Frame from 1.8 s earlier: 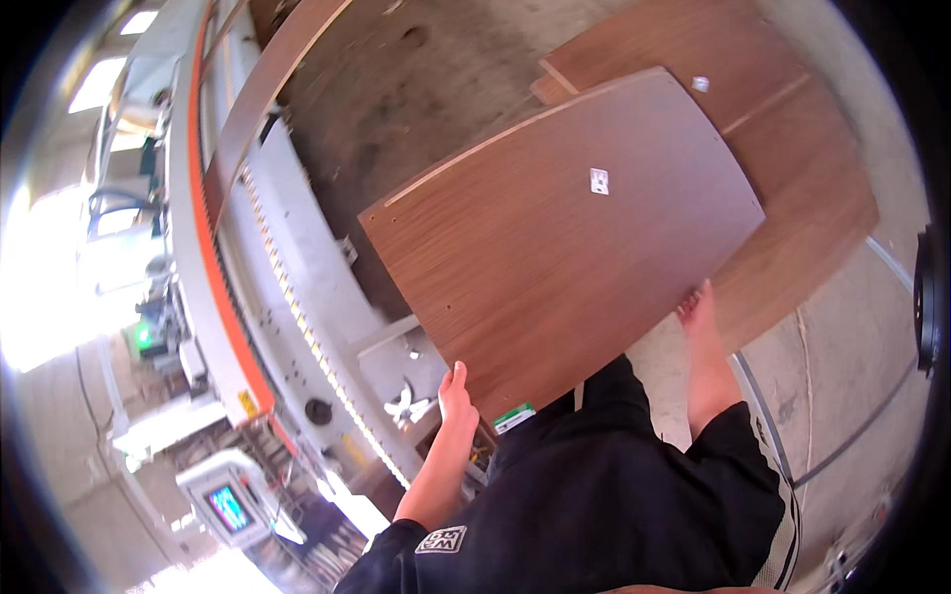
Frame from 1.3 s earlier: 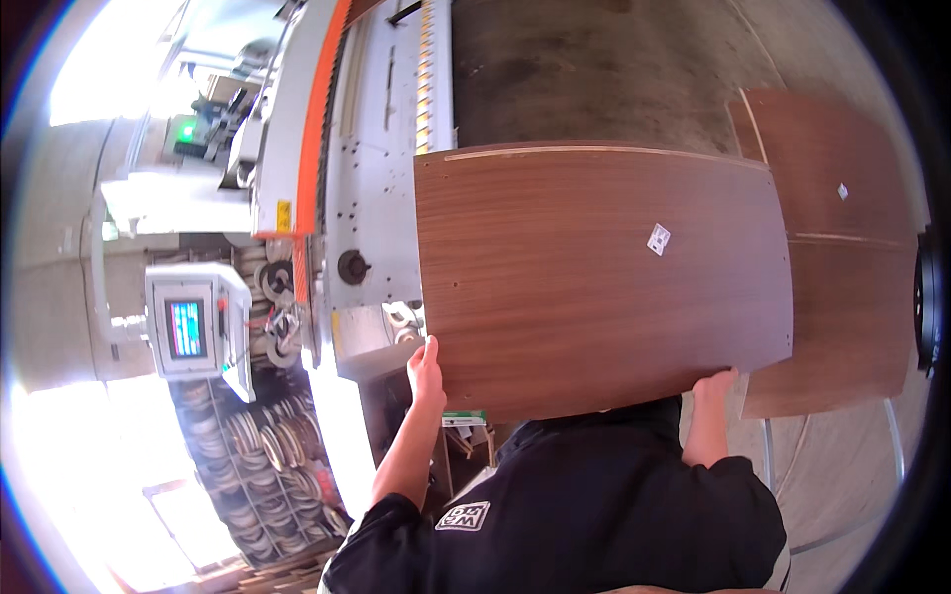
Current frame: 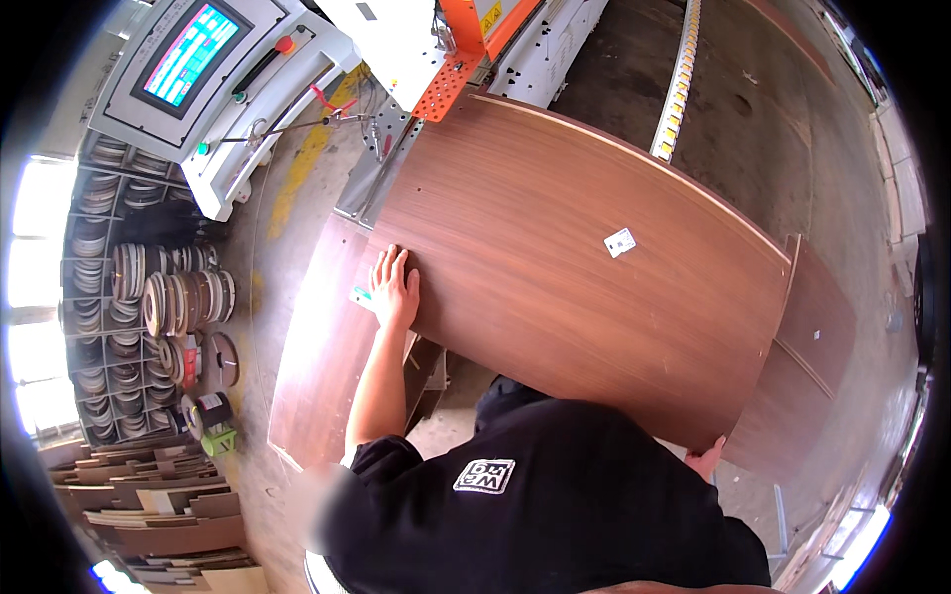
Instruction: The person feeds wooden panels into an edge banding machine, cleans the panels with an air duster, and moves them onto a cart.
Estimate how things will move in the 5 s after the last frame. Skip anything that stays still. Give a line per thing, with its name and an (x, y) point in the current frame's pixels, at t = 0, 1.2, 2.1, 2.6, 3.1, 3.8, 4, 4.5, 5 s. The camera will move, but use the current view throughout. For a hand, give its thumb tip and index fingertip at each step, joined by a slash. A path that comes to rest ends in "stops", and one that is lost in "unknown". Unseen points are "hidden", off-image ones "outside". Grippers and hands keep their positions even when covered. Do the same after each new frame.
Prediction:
brown wooden panel with white label and green sticker: (572, 267) (579, 275) (611, 281) (611, 278) (593, 273) (596, 274) (595, 279) (595, 269) (620, 214)
air duster gun with long nozzle and blue hose: (305, 125) (324, 223) (606, 393) (566, 458) (379, 424) (571, 463) (549, 435) (509, 376) (552, 318)
left hand: (413, 270)/(404, 252) (336, 229)/(328, 218) (582, 403)/(573, 389) (542, 474)/(536, 458) (396, 429)/(389, 430) (543, 469)/(536, 460) (538, 446)/(531, 442) (534, 379)/(525, 361) (559, 320)/(551, 300)
right hand: (726, 436)/(716, 431) (726, 444)/(715, 441) (723, 432)/(709, 427) (731, 415)/(714, 413) (732, 404)/(718, 407) (737, 414)/(716, 422) (728, 416)/(708, 425) (709, 416)/(708, 418) (734, 369)/(733, 365)

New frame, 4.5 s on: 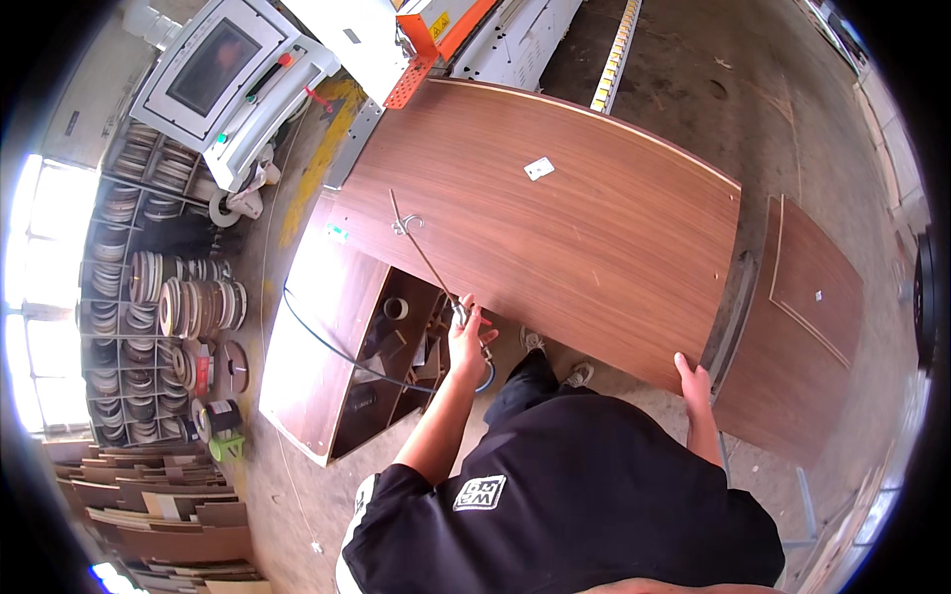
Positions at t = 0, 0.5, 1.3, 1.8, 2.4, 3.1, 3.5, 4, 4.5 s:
brown wooden panel with white label and green sticker: (542, 223) (565, 176) (626, 12) stops
air duster gun with long nozzle and blue hose: (444, 291) (472, 232) (620, 335) (612, 390) (405, 235) (292, 118) (303, 113) stops
left hand: (478, 309)/(472, 297) (494, 250)/(489, 238) (595, 344)/(575, 330) (594, 389)/(580, 372) (392, 256)/(384, 247) (315, 116)/(315, 121) (442, 129)/(437, 127) (661, 250)/(659, 246) (724, 282)/(716, 268)
right hand: (680, 354)/(686, 363) (697, 299)/(701, 303) (644, 452)/(638, 453) (679, 432)/(671, 430) (643, 351)/(637, 364) (641, 334)/(638, 344) (623, 395)/(625, 396) (695, 381)/(686, 383) (627, 439)/(617, 442)

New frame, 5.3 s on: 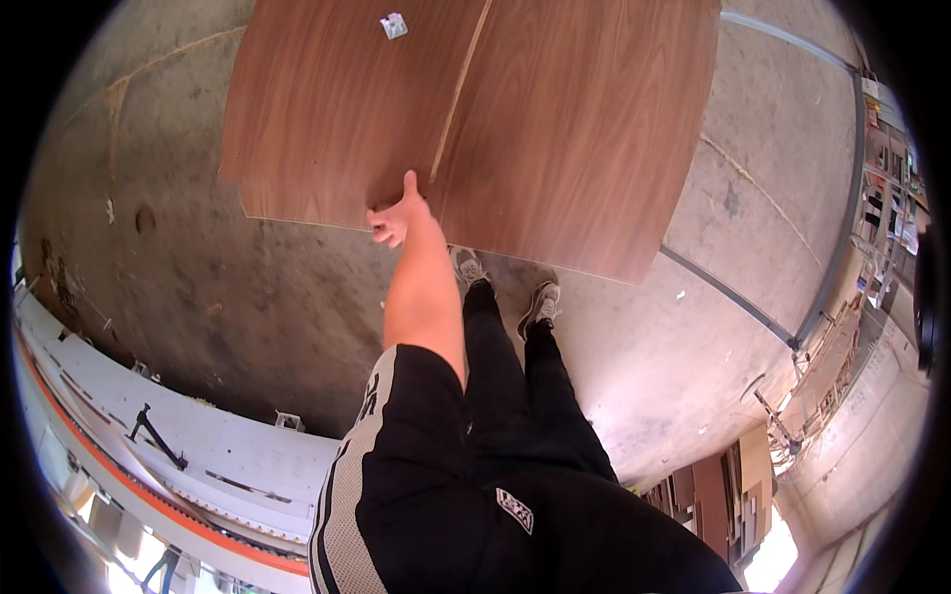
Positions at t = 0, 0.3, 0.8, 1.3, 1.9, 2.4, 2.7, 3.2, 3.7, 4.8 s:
brown wooden panel with white label and groove: (349, 74) (336, 90) (368, 109) (440, 354) (486, 531) (490, 548) (486, 567) (472, 541) (442, 503) outside
left hand: (413, 175)/(372, 220) (370, 232)/(345, 255) (347, 250)/(357, 252) (456, 408)/(455, 401) (486, 564)/(496, 557) (492, 558)/(497, 548) (493, 562)/(486, 565) (510, 555)/(497, 559) unknown
right hand: (623, 484)/(618, 489) (624, 474)/(619, 478) (638, 449)/(633, 451) (629, 325)/(627, 328) (583, 340)/(565, 330) (590, 468)/(574, 453) (570, 512)/(565, 496) (583, 497)/(586, 474) (557, 510)/(561, 491) (571, 501)/(573, 487)

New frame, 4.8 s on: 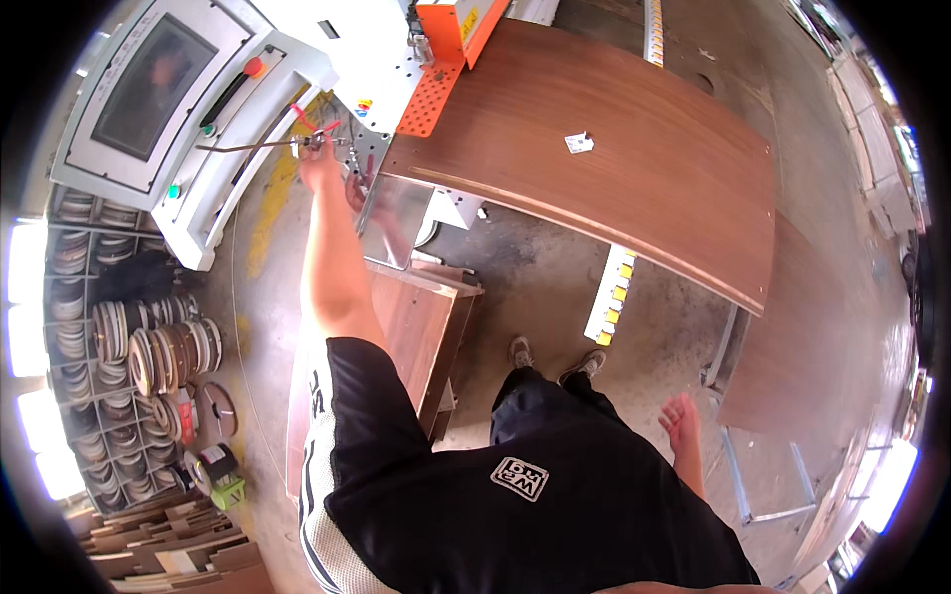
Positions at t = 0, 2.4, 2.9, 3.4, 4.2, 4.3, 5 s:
air duster gun with long nozzle and blue hose: (294, 143) (562, 446) (718, 386) (698, 455) (308, 391) (331, 434) (488, 431)
left hand: (328, 138)/(315, 142) (538, 440)/(530, 420) (698, 387)/(692, 371) (679, 447)/(669, 440) (322, 360)/(323, 344) (311, 403)/(314, 396) (465, 436)/(454, 429)
right hand: (686, 395)/(679, 396) (708, 437)/(697, 437) (563, 546)/(564, 547) (607, 515)/(601, 510) (644, 486)/(638, 486) (652, 475)/(646, 474) (629, 473)/(623, 473)

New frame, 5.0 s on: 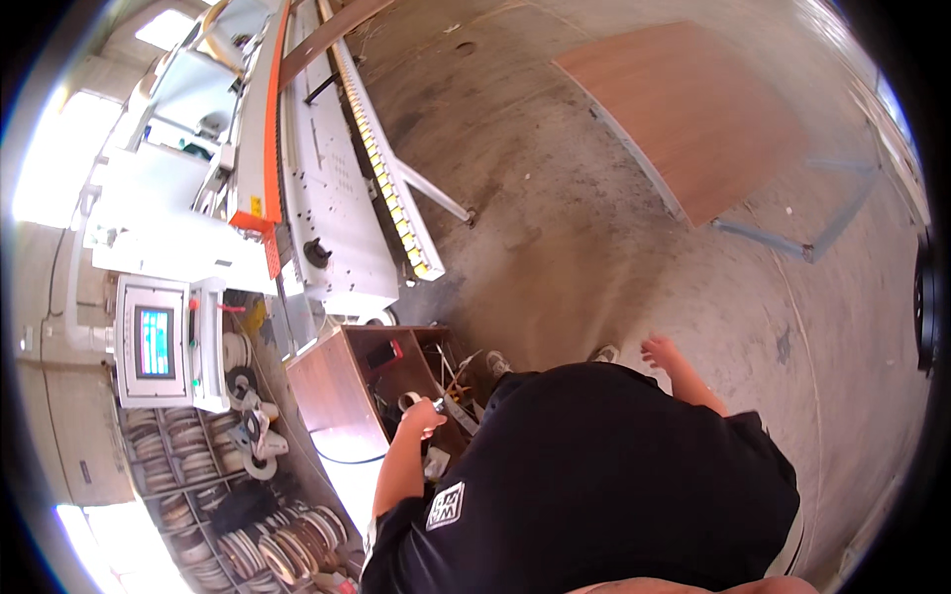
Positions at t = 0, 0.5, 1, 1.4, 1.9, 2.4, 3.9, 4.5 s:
air duster gun with long nozzle and blue hose: (443, 401) (399, 331) (432, 372) (365, 373) (228, 355) (251, 305) hidden hidden
left hand: (441, 420)/(430, 421) (414, 350)/(403, 352) (427, 388)/(425, 381) (359, 392)/(357, 383) (239, 342)/(238, 346) (259, 316)/(257, 318) (724, 349)/(727, 341) (722, 322)/(710, 325)
right hand: (638, 340)/(638, 346) (604, 390)/(607, 387) (568, 327)/(566, 335) (524, 260)/(529, 280) (559, 329)/(567, 337) (595, 381)/(596, 389) (749, 362)/(744, 368) (789, 241)/(788, 232)

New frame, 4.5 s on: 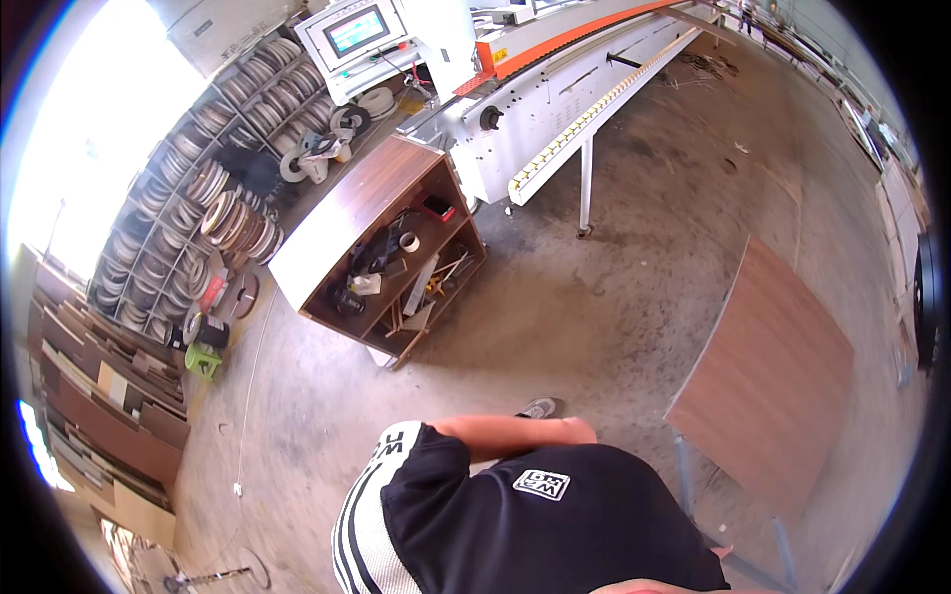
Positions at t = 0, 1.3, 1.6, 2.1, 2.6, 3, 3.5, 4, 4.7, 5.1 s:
metal-handled cart with brown wooden top: (773, 371) (780, 373) (798, 361) (816, 328) (830, 293) (837, 257) (845, 225) (842, 195) (840, 164) (840, 154)
left hand: (586, 456)/(579, 449) (677, 501)/(686, 494) (694, 474)/(705, 468) (727, 386)/(738, 378) (760, 324)/(766, 321) (801, 266)/(802, 265) (819, 218)/(820, 214) (821, 184)/(822, 182) (825, 153)/(827, 150) (823, 138)/(825, 137)
right hand: (690, 508)/(699, 506) (719, 543)/(734, 532) (743, 518)/(751, 509) (789, 464)/(797, 454) (818, 407)/(820, 400) (846, 337)/(848, 330) (858, 279)/(859, 275) (859, 234)/(860, 230) (858, 196)/(858, 193) (855, 178)/(855, 177)

